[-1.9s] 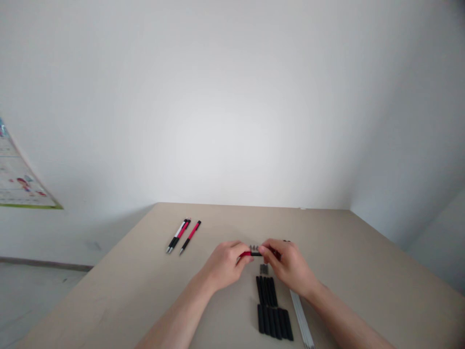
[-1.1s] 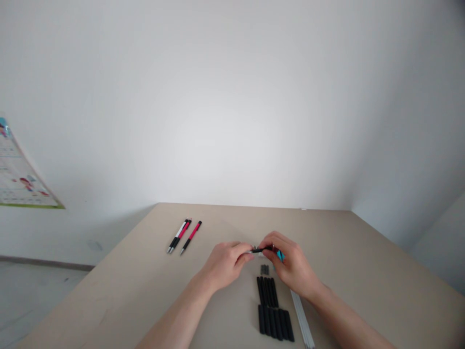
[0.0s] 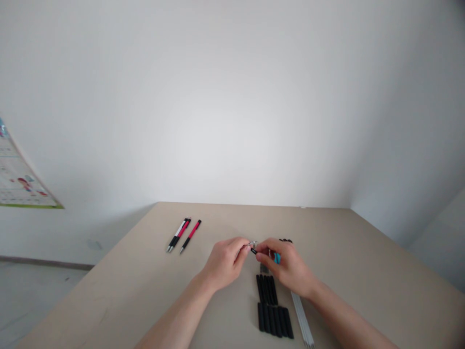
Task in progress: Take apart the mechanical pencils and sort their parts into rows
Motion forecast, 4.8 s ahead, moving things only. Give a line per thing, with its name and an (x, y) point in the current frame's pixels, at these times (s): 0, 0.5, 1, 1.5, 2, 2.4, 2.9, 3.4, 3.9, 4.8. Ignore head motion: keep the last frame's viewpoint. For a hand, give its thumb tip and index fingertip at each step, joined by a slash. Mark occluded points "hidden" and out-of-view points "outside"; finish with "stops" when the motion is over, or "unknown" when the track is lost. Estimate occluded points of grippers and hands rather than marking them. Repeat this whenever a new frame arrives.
black inner tube: (255, 252) (276, 272) (282, 287) (282, 290) (279, 290) stops
left hand: (248, 247)/(251, 251) (245, 246)/(249, 250) (247, 248)/(250, 253) (247, 250)/(250, 256) (251, 268)/(252, 278) (253, 268)/(255, 281) (253, 269)/(256, 281) (255, 267)/(256, 280) (249, 255)/(248, 268) (251, 261)/(249, 271)
right hand: (260, 253)/(258, 255) (275, 263)/(267, 263) (280, 272)/(277, 277) (278, 274)/(278, 280) (284, 279)/(273, 276) (285, 283)/(273, 276) (283, 284)/(272, 276) (263, 266)/(265, 273) (268, 253)/(267, 259) (273, 259)/(258, 250)

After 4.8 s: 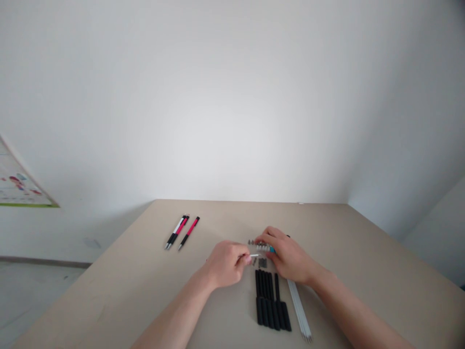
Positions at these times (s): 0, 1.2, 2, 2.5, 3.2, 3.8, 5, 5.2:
red pencil barrel: hidden hidden hidden hidden hidden (239, 242) (292, 227) (299, 232)
white refill: (254, 255) (256, 250) (305, 254) (312, 308) (303, 311) hidden hidden hidden
left hand: (249, 257)/(247, 267) (249, 251)/(249, 259) (232, 237)/(243, 238) (231, 239)/(243, 240) (232, 239)/(242, 239) (230, 227)/(233, 222) (250, 246)/(250, 246) (248, 248)/(250, 247)
right hand: (271, 254)/(256, 245) (265, 245)/(270, 254) (320, 267)/(315, 273) (317, 299)/(323, 312) (283, 283)/(306, 301) (252, 255)/(252, 264) (299, 216)/(298, 220) (302, 220)/(297, 223)

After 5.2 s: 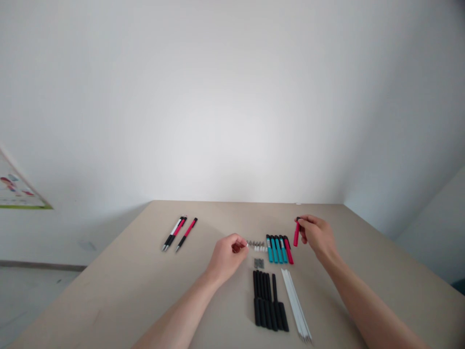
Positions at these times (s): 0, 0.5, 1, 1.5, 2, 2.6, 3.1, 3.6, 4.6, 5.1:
red pencil barrel: (296, 233) (298, 249) stops
red pencil barrel: (190, 229) (190, 229) (190, 229) (190, 229) (190, 229) (190, 229) (190, 229) (193, 224) (261, 224) (237, 247)
black rubber grip: (182, 241) (182, 241) (182, 241) (182, 241) (182, 241) (182, 241) (182, 241) (204, 233) (243, 219) (248, 244)
silver cone tip: (177, 250) (177, 250) (177, 250) (177, 250) (177, 250) (177, 250) (177, 250) (198, 238) (234, 216) (256, 242)
left hand: (246, 248)/(247, 248) (247, 252)/(251, 253) (246, 252)/(251, 253) (246, 251)/(249, 253) (247, 252)/(253, 256) (249, 253)/(257, 259) (244, 247)/(250, 253) (186, 236)/(186, 232) (233, 229)/(225, 217) (247, 246)/(250, 238)
right hand: (299, 220)/(294, 224) (298, 236)/(294, 238) (295, 238)/(290, 239) (295, 239)/(291, 238) (296, 233)/(294, 235) (294, 231)/(294, 234) (296, 228)/(295, 230) (297, 225)/(294, 227) (271, 228)/(267, 229) (255, 246)/(259, 253)

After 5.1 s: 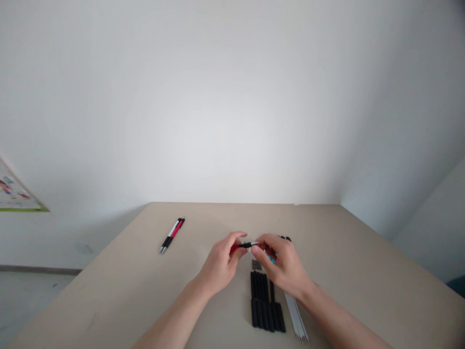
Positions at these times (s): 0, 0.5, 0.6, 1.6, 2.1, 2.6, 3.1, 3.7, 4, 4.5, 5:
black rubber grip: (246, 245) (248, 252) (249, 252) (245, 251) (235, 244) (228, 246) (235, 262) (236, 254) (237, 252) (246, 256) (249, 252)
silver cone tip: (254, 243) hidden hidden hidden (252, 242) hidden hidden (240, 244) (241, 244) hidden hidden
left hand: (245, 247)/(247, 239) (244, 252)/(250, 256) (243, 252)/(250, 258) (246, 252)/(249, 250) (239, 248)/(239, 253) (228, 249)/(228, 253) (242, 264)/(245, 264) (239, 253)/(245, 253) (239, 252)/(244, 252) (242, 256)/(251, 252) (248, 254)/(249, 261)
right hand: (253, 247)/(257, 254) (254, 245)/(263, 264) (254, 245)/(263, 265) (255, 249)/(249, 250) (258, 242)/(251, 244) (246, 257)/(237, 260) (273, 232)/(266, 231) (272, 232)/(265, 231) (271, 233)/(264, 232) (247, 255)/(250, 257) (254, 247)/(262, 263)

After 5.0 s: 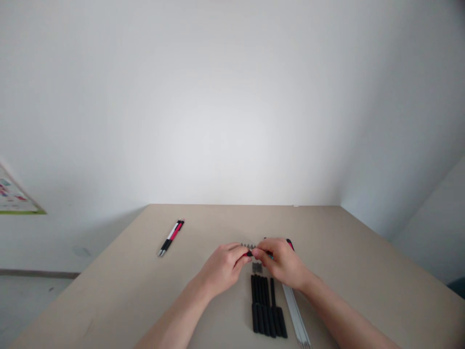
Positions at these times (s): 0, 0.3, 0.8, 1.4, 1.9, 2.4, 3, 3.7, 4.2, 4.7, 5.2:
red pencil barrel: hidden hidden (235, 259) (231, 260) (231, 259) (229, 263) (234, 293) (233, 290) (221, 252) (225, 268) (230, 272)
black rubber grip: (249, 254) (250, 254) (251, 255) (256, 252) (258, 256) (246, 264) (243, 322) (244, 322) (246, 255) hidden hidden
left hand: (248, 256)/(249, 264) (250, 257)/(248, 268) (247, 260)/(238, 274) (243, 257)/(236, 271) (246, 259)/(246, 262) (245, 270)/(249, 261) (246, 319)/(246, 308) (242, 310)/(242, 308) (239, 250)/(232, 254) (237, 279)/(236, 283) (241, 278)/(237, 288)
right hand: (253, 249)/(262, 265) (254, 254)/(253, 262) (254, 257)/(249, 260) (255, 251)/(252, 254) (253, 258)/(247, 259) (251, 254)/(252, 256) (255, 247)/(255, 254) (258, 246)/(257, 253) (248, 261)/(246, 258) (247, 266)/(247, 278) (271, 292)/(271, 289)

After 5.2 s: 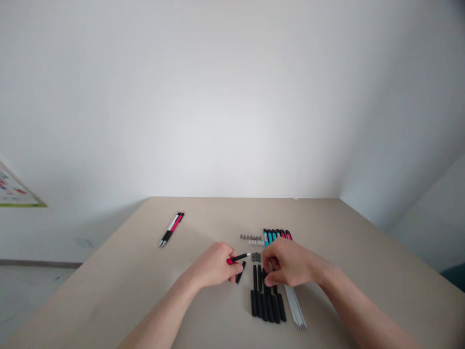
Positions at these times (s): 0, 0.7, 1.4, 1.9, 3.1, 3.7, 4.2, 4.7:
red pencil barrel: (230, 261) (228, 257) (232, 279) (227, 261) (239, 254) (239, 252) (241, 249) hidden
left hand: (240, 266)/(237, 276) (243, 263)/(240, 276) (245, 299)/(237, 307) (240, 270)/(234, 280) (247, 253)/(249, 262) (245, 252)/(245, 261) (245, 250)/(245, 260) (242, 249)/(242, 266)
right hand: (270, 279)/(270, 276) (247, 306)/(239, 312) (291, 306)/(290, 304) (287, 289)/(286, 291) (252, 247)/(265, 264) (254, 246)/(258, 258) (253, 242)/(263, 260) (251, 245)/(253, 253)

